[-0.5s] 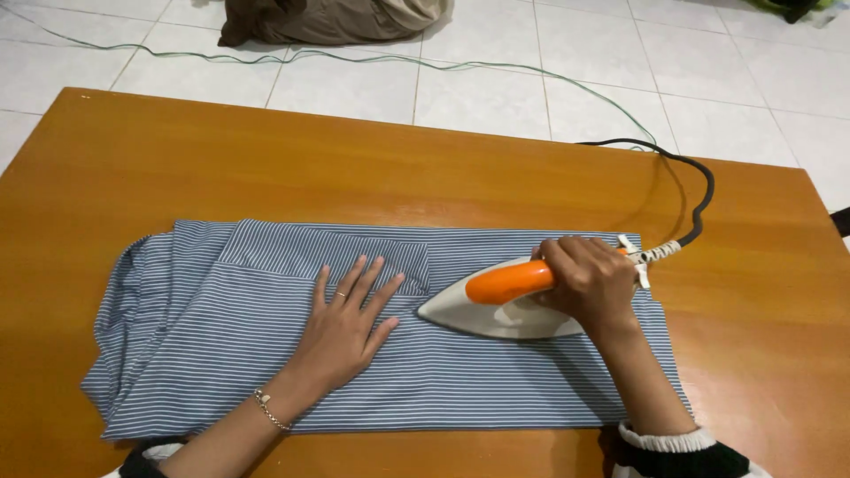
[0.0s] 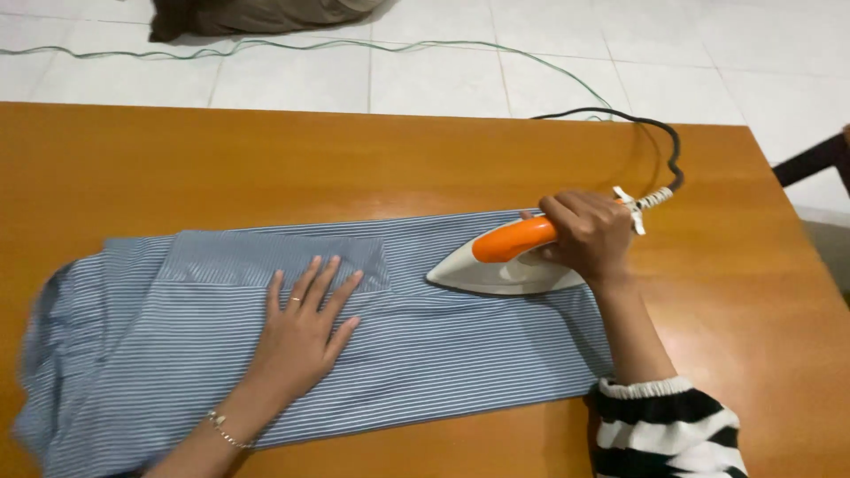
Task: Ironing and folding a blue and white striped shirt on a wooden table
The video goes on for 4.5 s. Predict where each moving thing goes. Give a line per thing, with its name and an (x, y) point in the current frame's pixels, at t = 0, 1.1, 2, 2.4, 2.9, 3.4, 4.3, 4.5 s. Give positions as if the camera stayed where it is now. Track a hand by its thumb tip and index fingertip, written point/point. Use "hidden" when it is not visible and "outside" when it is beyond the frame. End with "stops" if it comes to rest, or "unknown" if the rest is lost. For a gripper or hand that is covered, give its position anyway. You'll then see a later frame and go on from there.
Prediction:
white iron with orange handle: (526, 255) (525, 254) (472, 311) (477, 297) (486, 279) (495, 283) (526, 249) (526, 255)
left hand: (358, 322)/(360, 274) (356, 319)/(361, 272) (344, 310)/(359, 269) stops
right hand: (528, 214)/(552, 221) (537, 219)/(553, 215) (496, 291)/(485, 265) (495, 279)/(488, 252) (503, 266)/(500, 240) (513, 265)/(506, 241) (546, 214)/(558, 215) (535, 221)/(558, 220)

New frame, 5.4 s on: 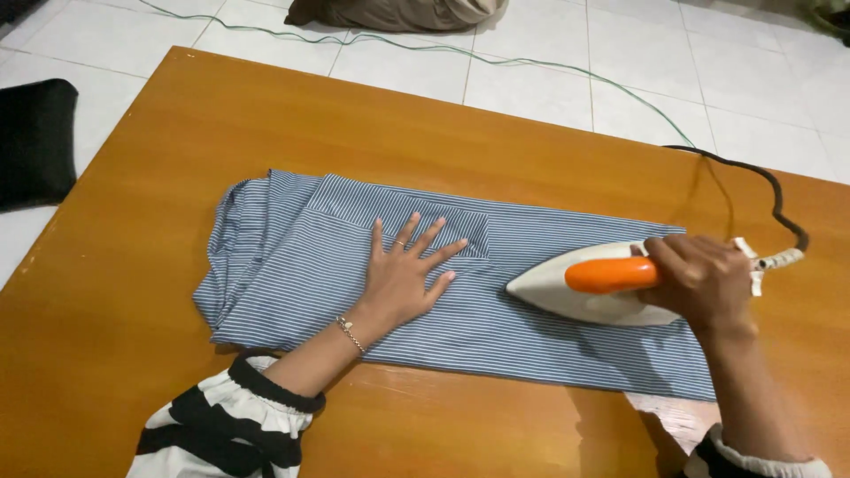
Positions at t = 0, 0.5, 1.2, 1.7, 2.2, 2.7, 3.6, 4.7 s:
white iron with orange handle: (614, 283) (600, 298) (605, 301) (594, 303) (591, 310) (596, 302) (605, 314) (633, 299)
left hand: (456, 276)/(466, 239) (449, 270)/(464, 237) (450, 268)/(464, 236) (449, 268)/(463, 235) (447, 267)/(462, 235) (447, 267)/(462, 235) (409, 238)/(418, 205) (388, 258)/(391, 216)
right hand: (632, 247)/(658, 264) (623, 256)/(641, 280) (628, 269)/(644, 284) (622, 266)/(635, 287) (610, 274)/(632, 303) (620, 266)/(638, 289) (627, 276)/(642, 303) (653, 272)/(681, 284)

